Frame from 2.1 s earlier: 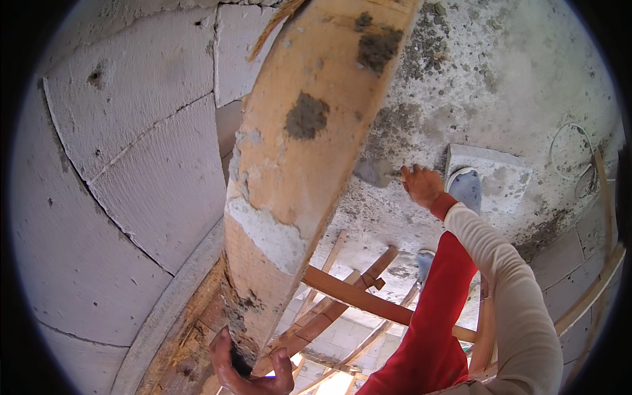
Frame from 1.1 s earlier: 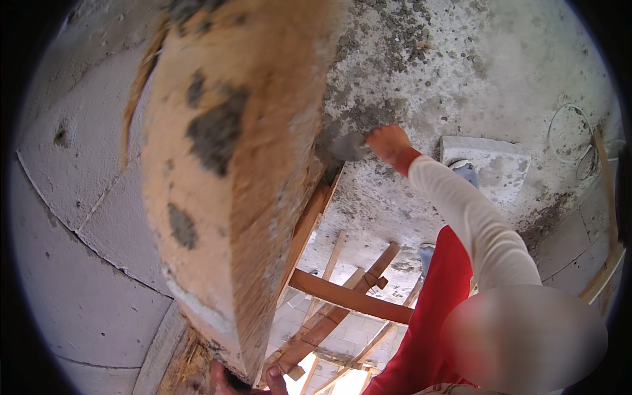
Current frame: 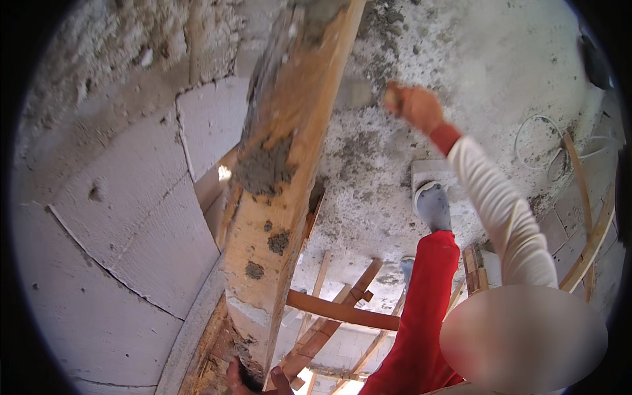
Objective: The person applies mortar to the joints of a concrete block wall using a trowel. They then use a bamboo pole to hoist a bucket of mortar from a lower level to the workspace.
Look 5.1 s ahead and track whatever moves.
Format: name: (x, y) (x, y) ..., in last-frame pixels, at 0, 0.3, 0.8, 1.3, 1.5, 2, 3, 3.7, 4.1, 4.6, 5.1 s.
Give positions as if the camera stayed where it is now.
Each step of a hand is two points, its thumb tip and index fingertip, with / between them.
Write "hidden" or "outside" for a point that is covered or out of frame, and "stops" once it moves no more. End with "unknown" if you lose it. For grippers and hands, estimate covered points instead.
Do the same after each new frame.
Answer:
steel trowel with wooden handle: (365, 95) (375, 148) (409, 102) (381, 173) (356, 165) (352, 78) (390, 1) outside (330, 146) (345, 128) (329, 160)
left hand: (276, 366)/(233, 363) (273, 364)/(237, 363) (273, 359)/(233, 351) (274, 356)/(234, 346) (280, 357)/(237, 348) (264, 379)/(234, 370) (277, 370)/(244, 358) (287, 372)/(254, 354) (282, 376)/(250, 355) (287, 378)/(254, 359) (285, 377)/(256, 358)
right hand: (391, 102)/(394, 97) (402, 142)/(397, 137) (429, 111)/(436, 106) (403, 190)/(405, 174) (372, 175)/(373, 166) (356, 86)/(361, 83) outside/(401, 0) outside (345, 144)/(355, 136) (368, 127)/(379, 125) (341, 158)/(356, 154)

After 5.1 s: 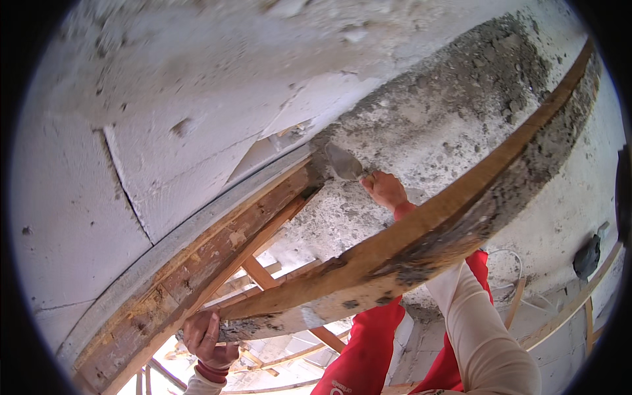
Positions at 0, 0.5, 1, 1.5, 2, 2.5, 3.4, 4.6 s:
steel trowel with wooden handle: (352, 169) (361, 171) (335, 163) (336, 173) (341, 172) (349, 161) (328, 201) (325, 209)
left hand: (233, 338)/(215, 312) (238, 338)/(222, 313) (249, 348)/(221, 314) (245, 343)/(222, 316) (241, 340)/(226, 315) stops
right hand: (363, 176)/(374, 180) (370, 189)/(380, 192) (345, 176)/(347, 180) (343, 191)/(351, 192) (350, 187)/(359, 186) (357, 173)/(364, 169) (342, 208)/(350, 222) (338, 216)/(346, 229)

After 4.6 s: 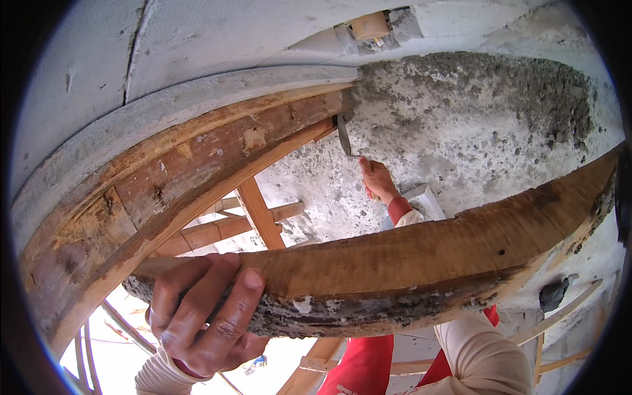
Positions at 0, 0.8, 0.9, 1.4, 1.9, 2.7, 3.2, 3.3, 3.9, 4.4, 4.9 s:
steel trowel with wooden handle: (347, 146) (347, 143) (349, 141) (356, 143) (357, 150) (358, 162) (344, 154) (332, 153) (323, 146) stops
left hand: (279, 323)/(249, 268) (284, 328)/(254, 275) (281, 327)/(253, 274) (282, 317)/(261, 260) (294, 306)/(244, 268) (371, 174)/(377, 168) (354, 173)/(355, 168) (338, 171)/(340, 167) (319, 159)/(324, 154) stops
right hand: (361, 158)/(363, 176) (361, 153)/(362, 172) (362, 153)/(363, 172) (368, 156)/(369, 170) (392, 152)/(400, 162) (380, 192)/(379, 176) (373, 199)/(363, 179) (380, 197)/(370, 179) (412, 173)/(414, 164) stops

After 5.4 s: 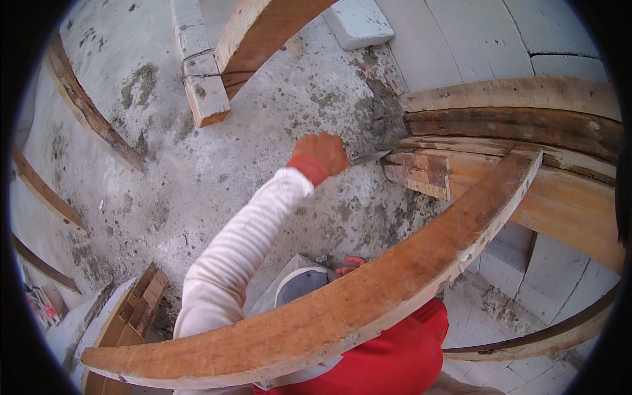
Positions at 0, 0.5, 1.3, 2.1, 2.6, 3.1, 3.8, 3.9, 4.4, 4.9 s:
steel trowel with wooden handle: (363, 159) (365, 158) (360, 165) (369, 129) (366, 127) (361, 66) (358, 150) (307, 167) (353, 136) (319, 218)
small flat reddish fragment: hidden hidden hidden hidden hidden hidden hidden (378, 135) (392, 145) (396, 205)
left hand: (344, 155)/(334, 150) (347, 157)/(337, 151) (343, 156)/(334, 150) (349, 127)/(338, 121) (349, 139)/(340, 133) (358, 98)/(351, 93) (301, 138)/(300, 139) (284, 160)/(284, 162) (339, 137)/(334, 137) (320, 252)/(324, 248)
right hand: (347, 267)/(348, 259) (349, 270)/(349, 260) (349, 270)/(351, 258) (349, 280)/(349, 271) (350, 281)/(350, 271) (350, 287)/(351, 277) (350, 289)/(349, 279) (350, 290)/(350, 281) (356, 292)/(357, 283) (337, 286)/(331, 275)

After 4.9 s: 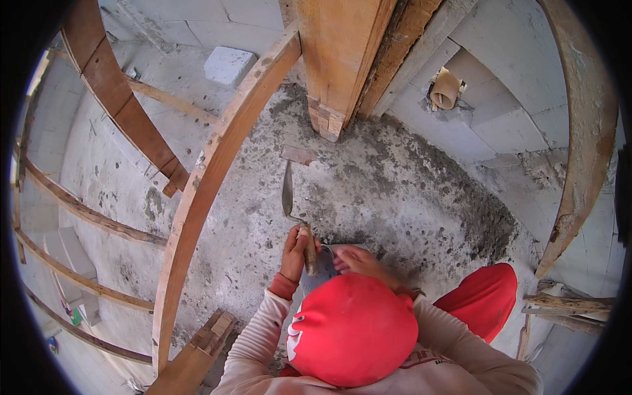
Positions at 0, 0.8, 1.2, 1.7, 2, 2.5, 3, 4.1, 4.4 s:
steel trowel with wooden handle: (289, 207) (295, 189) (291, 167) (333, 197) (287, 187) (360, 199) (330, 167) (356, 196) (416, 173)
small flat reddish fragment: (298, 155) (298, 155) (298, 155) (298, 155) (301, 160) (463, 216) stops
left hand: (306, 232)/(314, 228) (276, 253)/(276, 244) (276, 248)/(275, 238) (267, 248)/(265, 238) (270, 236)/(266, 225) (285, 228)/(282, 217) (278, 231)/(274, 218) (279, 227)/(276, 214) (279, 222)/(277, 209)
right hand: (339, 253)/(336, 248) (293, 216)/(296, 217) (281, 189)/(284, 194) (318, 219)/(318, 223) (306, 209)/(310, 210) (357, 212)/(355, 215) (331, 191)/(327, 199) (357, 204)/(354, 210) (414, 190)/(407, 194)

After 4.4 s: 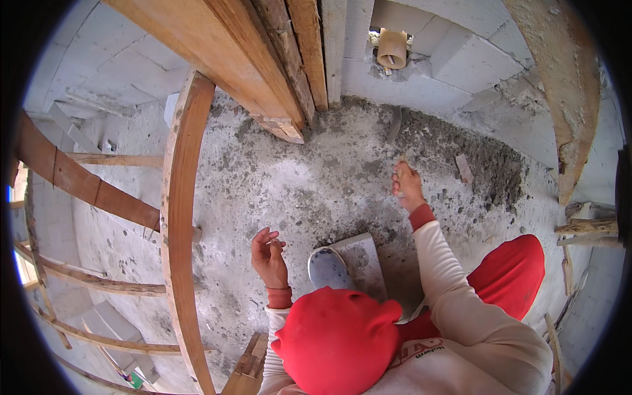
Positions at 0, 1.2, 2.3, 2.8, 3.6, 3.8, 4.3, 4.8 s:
steel trowel with wooden handle: (396, 143) (433, 170) (502, 186) (489, 168) (510, 203) (507, 203) (511, 217) (521, 237)
small flat reddish fragment: (464, 168) (464, 168) hidden hidden (505, 193) (531, 192) stops
left hand: (273, 240)/(267, 228) (306, 181)/(302, 163) (336, 172)/(337, 147) (388, 158)/(397, 130) (435, 175)/(442, 151) (427, 190)/(437, 164) (446, 164)/(442, 144) (528, 202)/(509, 183)
right hand: (400, 161)/(395, 167) (439, 192)/(446, 191) (506, 196)/(506, 207) (493, 180)/(496, 185) (516, 215)/(517, 220) (512, 220)/(511, 223) (507, 238)/(503, 242) (505, 234)/(510, 240)

